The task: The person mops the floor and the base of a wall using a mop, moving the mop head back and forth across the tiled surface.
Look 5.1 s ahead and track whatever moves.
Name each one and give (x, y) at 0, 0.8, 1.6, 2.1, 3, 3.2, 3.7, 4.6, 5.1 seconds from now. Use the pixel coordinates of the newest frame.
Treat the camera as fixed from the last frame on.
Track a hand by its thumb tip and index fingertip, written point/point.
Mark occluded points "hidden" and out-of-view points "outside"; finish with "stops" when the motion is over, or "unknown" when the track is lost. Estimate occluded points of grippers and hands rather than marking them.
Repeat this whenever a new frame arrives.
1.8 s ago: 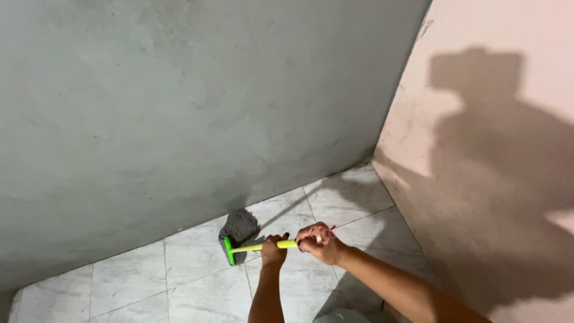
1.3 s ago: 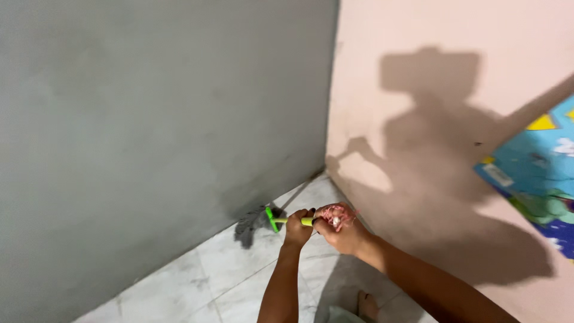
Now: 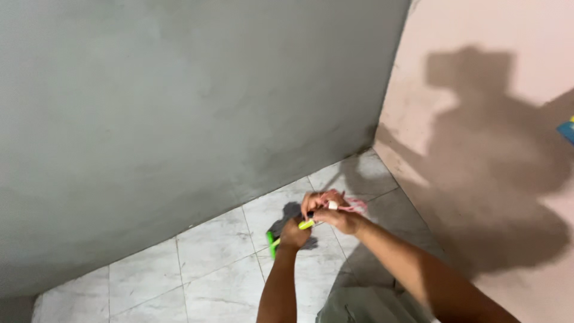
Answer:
green mop with gray strings: (281, 240) (316, 203) (398, 170) (312, 213) (278, 230) (314, 208) (366, 177) (215, 237) (288, 218)
left hand: (310, 223)/(308, 222) (348, 196)/(345, 204) (416, 181)/(416, 179) (336, 209)/(337, 207) (313, 215)/(311, 221) (347, 200)/(348, 200) (393, 189)/(390, 185) (255, 222)/(252, 223) (322, 209)/(322, 212)
right hand: (315, 217)/(320, 218) (379, 184)/(385, 194) (426, 172)/(424, 171) (340, 203)/(344, 205) (332, 210)/(336, 221) (372, 192)/(376, 203) (387, 200)/(389, 195) (253, 218)/(259, 220) (343, 192)/(346, 199)

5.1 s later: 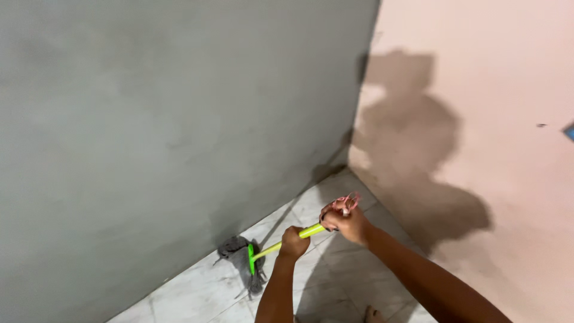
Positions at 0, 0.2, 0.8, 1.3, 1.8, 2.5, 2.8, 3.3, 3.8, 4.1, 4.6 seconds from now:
green mop with gray strings: (274, 248) (321, 221) (358, 189) (265, 242) (227, 274) (350, 187) (366, 174) (299, 211) (216, 270) (247, 263) (342, 207)
left hand: (307, 232)/(307, 235) (350, 212)/(348, 218) (375, 193)/(380, 191) (293, 225)/(290, 226) (261, 252)/(260, 256) (373, 196)/(373, 196) (375, 181)/(388, 179) (324, 204)/(322, 208) (253, 247)/(249, 250) (283, 243)/(278, 250) (361, 209)/(360, 211)
right hand: (327, 216)/(331, 224) (379, 205)/(384, 212) (375, 199)/(377, 194) (298, 211)/(300, 216) (267, 247)/(273, 251) (380, 179)/(394, 185) (377, 180)/(385, 183) (324, 179)/(329, 178) (250, 240)/(255, 247) (290, 223)/(294, 230) (389, 191)/(398, 202)

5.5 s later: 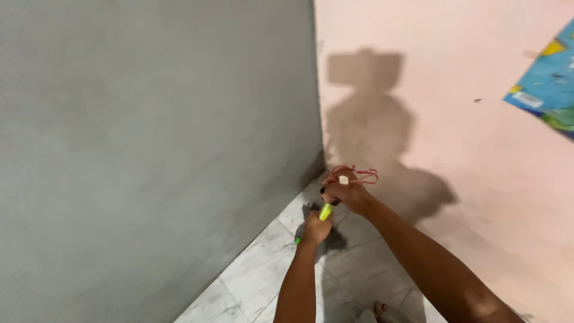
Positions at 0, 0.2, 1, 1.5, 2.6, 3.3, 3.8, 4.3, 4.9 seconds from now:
green mop with gray strings: (309, 232) (268, 268) (259, 275) (336, 196) outside outside (344, 258) (513, 321) (410, 290)
left hand: (331, 214)/(327, 219) (297, 233)/(296, 238) (294, 247)/(291, 252) (362, 202)/(361, 203) (220, 287)/(219, 288) (234, 287)/(235, 296) (374, 259)/(369, 262) outside outside/(435, 320)
right hand: (329, 190)/(333, 184) (294, 217)/(303, 218) (302, 221)/(311, 231) (361, 200)/(362, 200) (203, 295)/(204, 297) (229, 292)/(234, 299) (413, 276)/(423, 295) outside outside

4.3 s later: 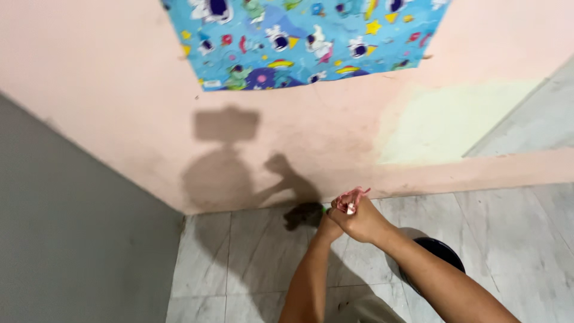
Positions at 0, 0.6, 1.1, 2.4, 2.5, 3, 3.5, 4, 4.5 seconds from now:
green mop with gray strings: (325, 212) (269, 248) (205, 277) (357, 294) (338, 298) (226, 316) outside outside outside
left hand: (355, 209)/(354, 201) (311, 245)/(308, 246) (247, 276)/(245, 276) (389, 290)/(385, 291) (374, 296)/(369, 297) (271, 300)/(269, 299) (280, 315)/(274, 316) outside outside
right hand: (334, 213)/(342, 219) (323, 240)/(320, 245) (261, 287)/(259, 293) (413, 314)/(416, 322) (392, 314)/(405, 321) outside outside outside outside

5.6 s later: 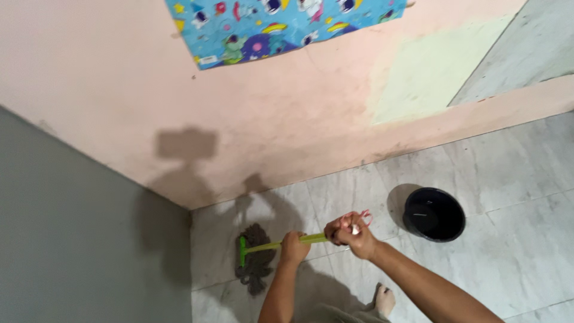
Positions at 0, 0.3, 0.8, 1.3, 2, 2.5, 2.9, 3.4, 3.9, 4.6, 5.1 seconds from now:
green mop with gray strings: (274, 245) (349, 203) (426, 171) (327, 179) (332, 140) (398, 118) (440, 111) (479, 129) (450, 164) (356, 236) (478, 182)
left hand: (307, 236)/(305, 239) (375, 200)/(374, 201) (456, 178)/(450, 179) (348, 176)/(344, 174) (354, 144)/(352, 141) (423, 128)/(420, 132) (462, 131)/(455, 136) (503, 140)/(497, 141) (475, 152)/(467, 157) (377, 222)/(372, 228) (490, 181)/(486, 186)
right hand: (337, 237)/(346, 241) (413, 196)/(422, 203) (493, 185)/(499, 176) (389, 156)/(389, 157) (384, 107)/(392, 110) (451, 81)/(460, 87) (486, 90)/(491, 94) (554, 118)/(562, 113) (552, 104)/(552, 105) (422, 197)/(420, 201) (573, 156)/outside

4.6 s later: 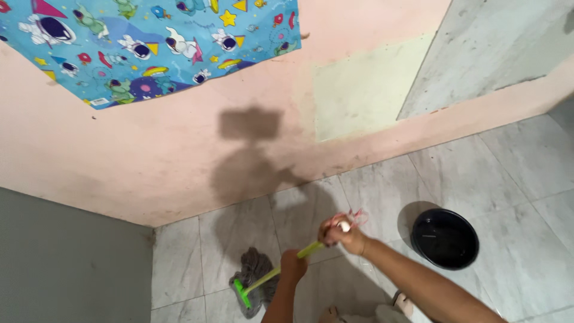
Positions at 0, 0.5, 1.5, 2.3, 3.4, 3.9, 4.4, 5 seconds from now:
green mop with gray strings: (274, 273) (389, 219) (325, 229) (385, 152) (504, 128) (449, 160) (452, 164) outside
left hand: (308, 253)/(303, 258) (414, 212)/(412, 217) (347, 222)/(345, 224) (406, 158)/(402, 160) (525, 143)/(517, 146) (467, 161)/(456, 166) (465, 171)/(459, 175) outside
right hand: (329, 237)/(328, 240) (456, 203)/(468, 206) (387, 201)/(386, 205) (454, 126)/(457, 134) outside (562, 93)/(559, 101) (554, 107)/(567, 126) outside

